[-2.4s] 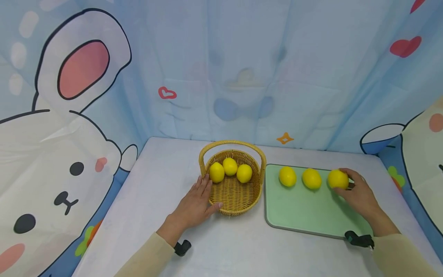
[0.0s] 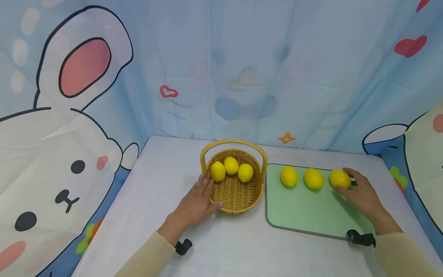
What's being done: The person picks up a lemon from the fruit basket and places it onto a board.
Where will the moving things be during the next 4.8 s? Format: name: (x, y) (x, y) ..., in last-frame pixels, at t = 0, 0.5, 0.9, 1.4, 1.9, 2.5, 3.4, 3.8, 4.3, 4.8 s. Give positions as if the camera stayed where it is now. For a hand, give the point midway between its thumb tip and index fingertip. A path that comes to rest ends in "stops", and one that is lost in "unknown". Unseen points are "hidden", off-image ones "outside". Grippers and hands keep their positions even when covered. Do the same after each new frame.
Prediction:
yellow lemon: (340, 180) (339, 180) (338, 180) (338, 180) (349, 182) stops
right hand: (348, 175) (346, 176) (347, 176) (348, 175) (349, 172) (335, 166) (289, 177) (280, 181) (249, 178) (231, 168)

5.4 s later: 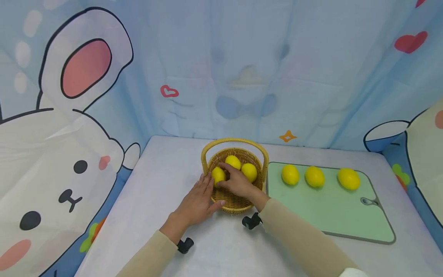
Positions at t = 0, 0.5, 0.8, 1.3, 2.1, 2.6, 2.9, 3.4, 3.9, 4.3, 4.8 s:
yellow lemon: (219, 176) (218, 179) (221, 178) (227, 175) (241, 184) (260, 186) (278, 184) (294, 191) (297, 197) stops
right hand: (230, 172) (227, 176) (230, 174) (237, 171) (250, 182) (269, 184) (287, 182) (301, 186) (304, 191) stops

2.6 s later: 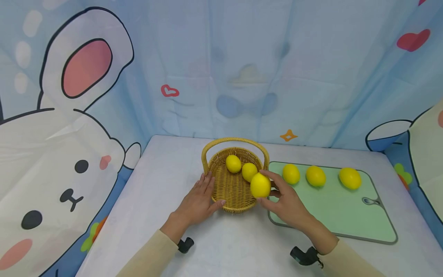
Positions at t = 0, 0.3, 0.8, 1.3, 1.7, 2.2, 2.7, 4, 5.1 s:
yellow lemon: (260, 185) (278, 184) (294, 190) (298, 197) stops
right hand: (270, 184) (287, 181) (302, 186) (304, 190) (304, 192) (303, 192) (304, 191) (305, 191) (307, 185)

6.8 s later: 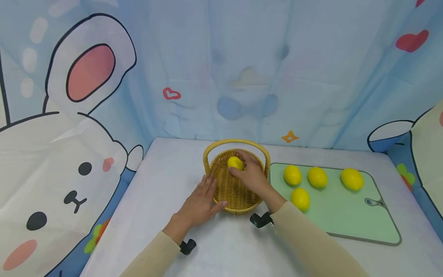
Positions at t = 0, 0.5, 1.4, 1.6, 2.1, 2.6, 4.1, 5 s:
yellow lemon: (235, 164) (234, 163) (221, 176) (221, 177) (221, 181) (223, 177) (245, 176) (303, 179)
right hand: (243, 158) (242, 156) (233, 171) (232, 174) (230, 178) (233, 174) (255, 174) (311, 176)

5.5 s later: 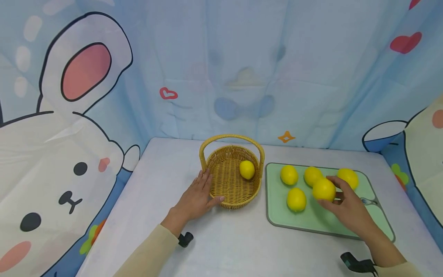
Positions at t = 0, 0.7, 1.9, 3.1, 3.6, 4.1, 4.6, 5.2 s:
yellow lemon: (323, 191) (321, 200) (320, 199) (321, 199) (321, 199) (324, 200) stops
right hand: (331, 186) (328, 195) (328, 193) (329, 193) stops

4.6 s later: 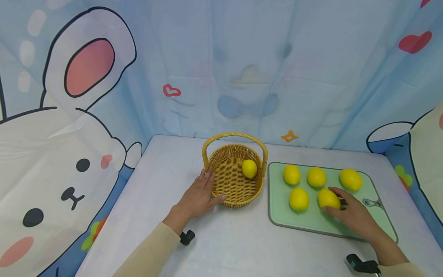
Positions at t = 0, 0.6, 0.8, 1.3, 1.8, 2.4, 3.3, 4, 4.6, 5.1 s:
yellow lemon: (249, 168) (249, 168) (249, 168) (249, 168) (249, 168) (249, 168) (249, 168) (236, 165) (224, 173) (220, 175)
right hand: (335, 194) (335, 194) (335, 194) (338, 192) (331, 183) (288, 180) (249, 163) (247, 161) (237, 171) (230, 173)

